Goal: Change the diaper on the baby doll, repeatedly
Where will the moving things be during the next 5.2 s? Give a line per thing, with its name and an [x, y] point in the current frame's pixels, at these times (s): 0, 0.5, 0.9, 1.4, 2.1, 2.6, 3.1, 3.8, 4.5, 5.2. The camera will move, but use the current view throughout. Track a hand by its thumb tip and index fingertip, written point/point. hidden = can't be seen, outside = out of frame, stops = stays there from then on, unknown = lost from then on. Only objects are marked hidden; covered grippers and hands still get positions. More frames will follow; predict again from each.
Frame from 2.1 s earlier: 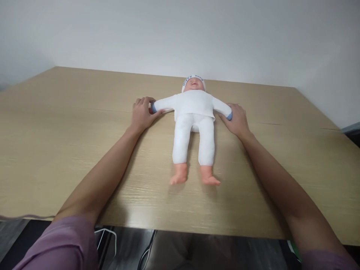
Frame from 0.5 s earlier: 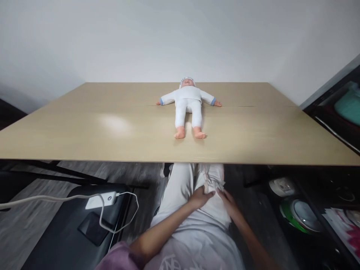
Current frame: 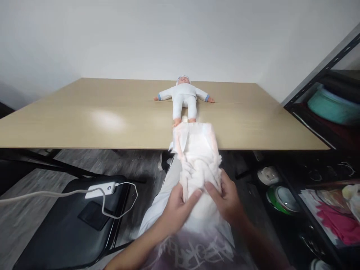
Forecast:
baby doll in white outfit: [184, 94] [184, 94] [184, 94] [184, 94] [181, 88] stops
white disposable diaper: [199, 171] [190, 165] [184, 161] [186, 150] [188, 149] [185, 131] [182, 118] stops
left hand: [200, 188]/[199, 179] [188, 166]/[190, 168] [180, 167]/[179, 167] [174, 121]/[190, 110] [192, 105]/[196, 102] [190, 76]/[190, 72] [189, 75]/[188, 71] [173, 111]/[177, 104] [165, 121]/[172, 115] [166, 120]/[173, 118]
right hand: [204, 183]/[204, 178] [198, 157]/[202, 153] [181, 147]/[178, 136] [179, 147]/[177, 135] [179, 143]/[176, 131] [176, 116]/[174, 109] [183, 106]/[182, 104] [195, 110]/[189, 107] [197, 118]/[189, 120] [187, 126]/[185, 114]

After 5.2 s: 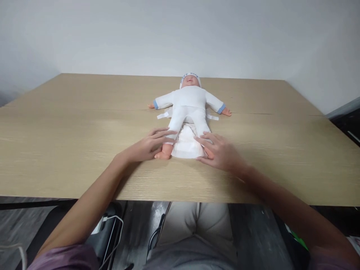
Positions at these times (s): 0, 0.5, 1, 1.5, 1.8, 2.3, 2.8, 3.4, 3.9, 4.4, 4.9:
white disposable diaper: [188, 136] [191, 135] [190, 114] [190, 117] [189, 125] [189, 129] [189, 129] [188, 130] [189, 129] stops
left hand: [166, 148]/[176, 144] [181, 158]/[181, 144] [177, 104]/[178, 107] [178, 105]/[177, 109] [175, 108]/[174, 111] [208, 115]/[203, 111] [208, 127]/[203, 113] [206, 126]/[204, 105] [201, 115]/[196, 101] [169, 122]/[163, 121] [163, 123]/[154, 128]
right hand: [197, 158]/[194, 138] [212, 144]/[200, 140] [206, 100]/[203, 104] [201, 101]/[199, 105] [209, 108]/[209, 112] [215, 128]/[221, 128] [215, 129]/[223, 132] [199, 108]/[203, 113] [205, 123]/[198, 109] [202, 119]/[195, 108] [175, 119]/[176, 115]

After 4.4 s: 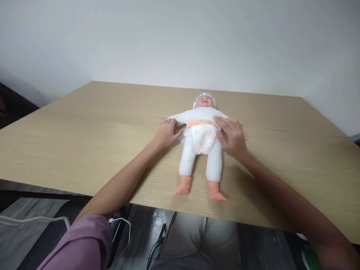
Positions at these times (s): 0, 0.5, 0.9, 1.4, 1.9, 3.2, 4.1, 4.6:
left hand: [183, 131]/[177, 130] [178, 131]/[169, 135] [200, 114]/[193, 126] [194, 119]/[188, 124] [197, 160]/[192, 162] [199, 153]/[191, 150] [198, 143]/[193, 147] [187, 149]/[187, 144]
right hand: [216, 131]/[210, 120] [190, 129]/[191, 125] [191, 126]/[191, 113] [202, 122]/[195, 113] [206, 163]/[207, 164] [205, 157]/[209, 152] [210, 151]/[214, 153] [219, 158]/[220, 150]

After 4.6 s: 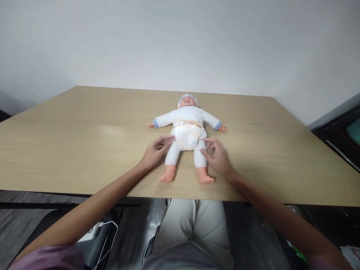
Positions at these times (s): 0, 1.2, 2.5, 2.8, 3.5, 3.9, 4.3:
baby doll in white outfit: [187, 126] [214, 198] outside outside outside outside outside
white disposable diaper: [187, 135] [227, 224] outside outside outside outside outside
left hand: [173, 143]/[173, 140] [172, 186]/[158, 174] outside outside outside outside outside
right hand: [202, 148]/[203, 142] [231, 160]/[231, 147] [209, 251]/[200, 231] [206, 244]/[201, 235] [220, 263]/[219, 268] [216, 255]/[209, 241] outside

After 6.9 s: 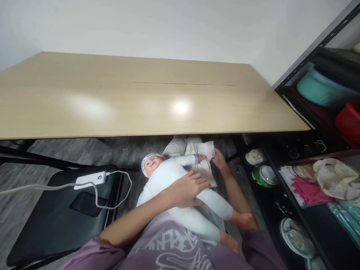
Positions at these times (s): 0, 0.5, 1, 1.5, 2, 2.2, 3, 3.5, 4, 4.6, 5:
baby doll in white outfit: [175, 189] [176, 189] [175, 189] [175, 191] [171, 200] [177, 187] [178, 138] [174, 121] [175, 95] [177, 82] [176, 80]
white disposable diaper: [205, 160] [205, 162] [205, 175] stops
left hand: [204, 203]/[208, 190] [204, 202]/[207, 189] [203, 203]/[207, 188] [201, 201]/[210, 190] [140, 208]/[134, 205] [146, 187]/[129, 173] [152, 125]/[148, 116] [151, 108]/[144, 105] [155, 86]/[148, 84] [153, 80]/[146, 74] [151, 82]/[144, 73]
right hand: [212, 143]/[207, 146] [214, 146]/[213, 146] [219, 159]/[218, 159] [185, 164]/[181, 153] [174, 162]/[168, 156] [187, 153]/[178, 142] [202, 121]/[203, 114] [201, 111]/[202, 107] [196, 88]/[198, 86] [197, 82]/[200, 76] [199, 87]/[203, 76]

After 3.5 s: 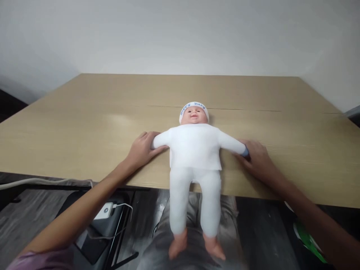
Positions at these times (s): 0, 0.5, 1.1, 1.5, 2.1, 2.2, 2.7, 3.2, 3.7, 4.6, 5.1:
baby doll in white outfit: [195, 164] [198, 123] [201, 105] stops
white disposable diaper: [228, 221] [228, 221] [228, 221] [228, 221] [226, 220] [221, 209] [219, 197] [222, 223] [201, 197] [200, 183] [197, 180]
left hand: [168, 147]/[160, 138] [176, 113]/[168, 108] [174, 104]/[168, 96] [171, 106]/[166, 96] [224, 248]/[226, 244] [214, 226]/[212, 220] [227, 219]/[216, 215] outside outside/[192, 231] [199, 232]/[192, 209] [192, 234]/[192, 215]
right hand: [235, 153]/[235, 145] [226, 117]/[228, 111] [227, 105]/[231, 97] [230, 112]/[236, 98] [233, 223]/[228, 226] [236, 221]/[232, 216] [230, 219]/[230, 219] outside/[245, 268] [217, 258]/[214, 242] [247, 174]/[252, 168] [191, 186]/[185, 167]

